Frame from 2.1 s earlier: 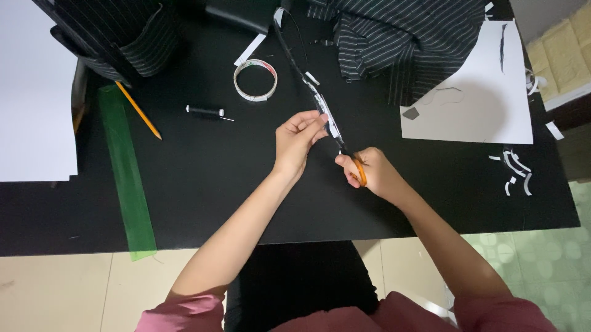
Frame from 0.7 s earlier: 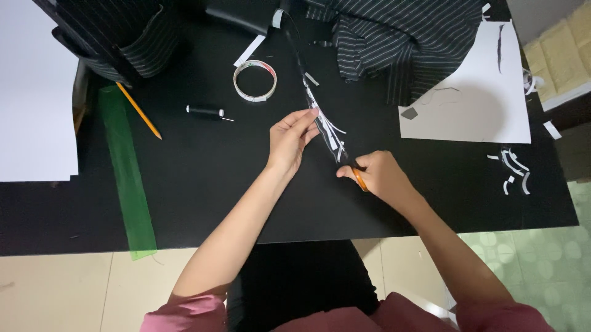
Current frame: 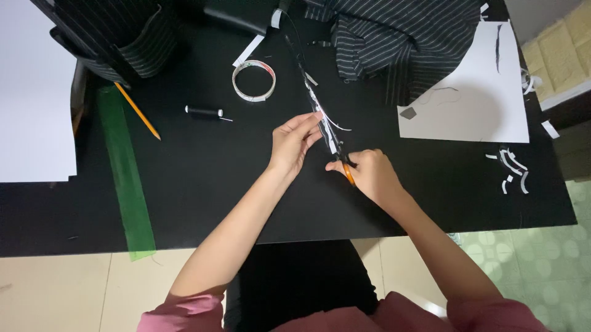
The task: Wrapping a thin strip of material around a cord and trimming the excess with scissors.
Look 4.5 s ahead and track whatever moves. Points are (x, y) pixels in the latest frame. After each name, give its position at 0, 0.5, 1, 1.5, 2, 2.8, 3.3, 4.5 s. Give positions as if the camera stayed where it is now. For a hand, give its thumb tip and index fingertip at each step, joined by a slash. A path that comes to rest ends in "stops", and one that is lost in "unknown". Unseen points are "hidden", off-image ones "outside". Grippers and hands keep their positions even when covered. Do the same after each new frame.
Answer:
thin black fabric strip with white tape: (311, 96) (315, 97) (310, 98) (308, 97) (306, 97) (313, 99) (309, 98) (297, 93)
orange and black scissors: (340, 154) (345, 154) (343, 154) (341, 151) (367, 129) (348, 150) (337, 153) (387, 121)
left hand: (319, 117)/(318, 114) (313, 111)/(318, 110) (312, 108)/(314, 106) (314, 110)/(314, 108) (310, 105)/(312, 101) (313, 107)/(316, 104) (312, 107)/(313, 104) (300, 103)/(303, 96)
right hand: (331, 167)/(353, 180) (330, 164)/(347, 178) (346, 169)/(364, 176) (345, 166)/(357, 162) (354, 150)/(374, 159) (340, 159)/(367, 171) (328, 159)/(351, 177) (383, 138)/(405, 127)

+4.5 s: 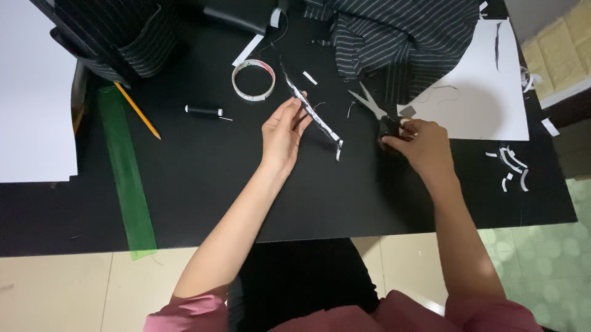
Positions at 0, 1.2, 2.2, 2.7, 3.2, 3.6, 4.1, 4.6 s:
thin black fabric strip with white tape: (296, 92) (305, 98) (298, 100) (305, 98) (313, 98) (307, 98) (297, 96) (304, 97)
left hand: (299, 102)/(302, 95) (312, 113)/(309, 107) (309, 101)/(308, 103) (313, 106)/(313, 103) (321, 110)/(322, 107) (313, 105)/(317, 105) (308, 101)/(305, 98) (324, 110)/(319, 102)
right hand: (382, 137)/(405, 126) (314, 112)/(317, 104) (320, 112)/(322, 106) (323, 120)/(322, 112) (327, 109)/(328, 105) (327, 104)/(323, 102) (344, 97)/(336, 86) (327, 119)/(326, 114)

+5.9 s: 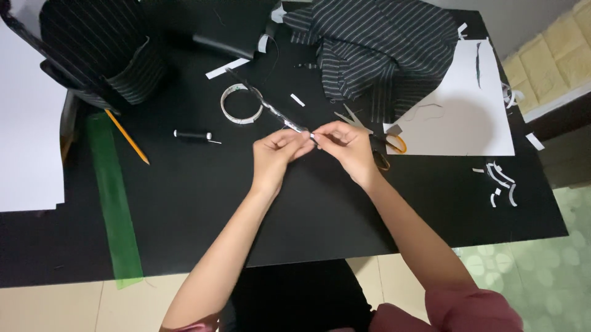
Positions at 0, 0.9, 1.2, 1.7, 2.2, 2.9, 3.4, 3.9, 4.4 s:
thin black fabric strip with white tape: (284, 120) (283, 124) (275, 123) (280, 124) (274, 124) (266, 120) (273, 115) stops
left hand: (309, 136)/(306, 133) (305, 135)/(305, 130) (291, 127)/(290, 124) (316, 141)/(306, 124) (305, 135)/(302, 125) (296, 132)/(289, 118) (309, 140)/(301, 124) (307, 135)/(301, 125) (281, 121)/(276, 121)
right hand: (314, 137)/(313, 131) (315, 133)/(311, 133) (328, 126)/(319, 117) (312, 138)/(312, 132) (312, 138)/(310, 134) (313, 145)/(304, 138) (311, 145)/(308, 145) (312, 142)/(307, 144) (319, 138)/(316, 139)

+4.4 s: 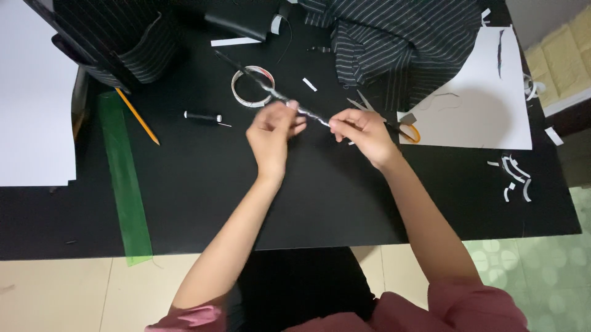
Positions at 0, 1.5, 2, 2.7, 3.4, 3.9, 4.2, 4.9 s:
thin black fabric strip with white tape: (282, 98) (341, 142) (330, 152) (271, 147) (325, 183) (331, 196) stops
roll of white tape: (253, 87) (253, 87) (253, 87) (253, 87) (253, 87) (253, 87) (253, 82) (281, 83)
left hand: (294, 104)/(289, 104) (357, 113)/(356, 111) (346, 116)/(347, 112) (228, 74)/(234, 72) (302, 120)/(305, 115) (295, 116)/(294, 100) (251, 104)/(251, 98) (286, 95)/(285, 96)
right hand: (332, 123)/(328, 124) (366, 97)/(361, 100) (357, 102)/(352, 100) (387, 95)/(384, 89) (359, 123)/(369, 131) (498, 104)/(496, 105) (445, 94)/(442, 96) (402, 151)/(414, 140)

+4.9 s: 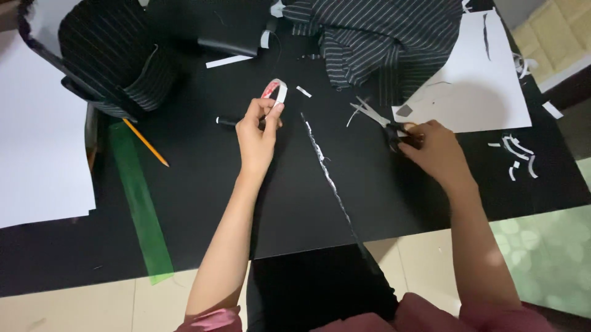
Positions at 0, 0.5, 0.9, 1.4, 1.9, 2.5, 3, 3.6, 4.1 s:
orange and black scissors: (391, 126) (365, 139) (324, 131) (324, 133) (323, 134) (326, 139) (328, 117) (327, 122) (352, 101)
roll of white tape: (273, 96) (290, 102) (288, 98) (285, 98) (289, 100) (289, 102) (251, 104) stops
small piece of white tape: hidden hidden hidden hidden hidden hidden (304, 93) (307, 104) (310, 114)
left hand: (280, 106)/(279, 107) (287, 110)/(289, 111) (282, 109)/(287, 110) (281, 108)/(286, 110) (284, 109)/(289, 112) (287, 111)/(291, 112) (268, 115)/(263, 115) (290, 114)/(288, 115) (296, 124)/(308, 116)
right hand: (399, 144)/(410, 132) (353, 159)/(373, 157) (319, 157)/(343, 140) (319, 156)/(342, 140) (320, 159)/(348, 146) (326, 153)/(341, 157) (327, 135)/(348, 120) (336, 140)/(345, 115) (361, 110)/(369, 98)

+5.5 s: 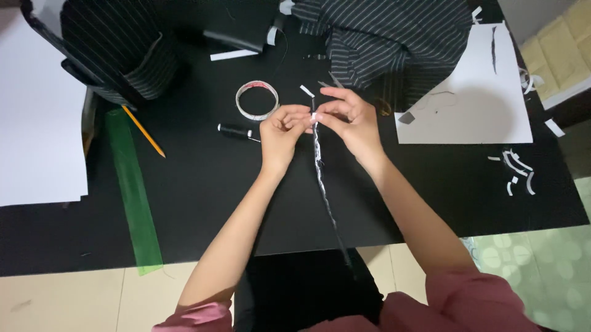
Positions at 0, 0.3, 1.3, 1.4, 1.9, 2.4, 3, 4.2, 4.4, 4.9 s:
thin black fabric strip with white tape: (321, 184) (329, 187) (316, 188) (316, 190) (301, 185) (290, 192) (319, 132) (285, 176) (286, 178) (281, 180)
small piece of white tape: (314, 117) (316, 117) (318, 119) (320, 120) (314, 113) (317, 121) (321, 129) (312, 121) (318, 119) (313, 118)
left hand: (314, 119)/(307, 109) (316, 119)/(312, 107) (317, 125)/(313, 105) (320, 128)/(313, 109) (313, 122)/(314, 117) (313, 129)/(315, 131) (319, 132)/(320, 136) (306, 123)/(316, 119) (310, 120)/(318, 117) (309, 119)/(314, 119)
right hand: (315, 117)/(321, 93) (318, 117)/(324, 90) (318, 119)/(321, 110) (320, 118)/(322, 115) (317, 116)/(319, 114) (318, 126)/(319, 126) (326, 127)/(325, 131) (316, 130)/(311, 118) (330, 118)/(324, 99) (318, 125)/(314, 111)

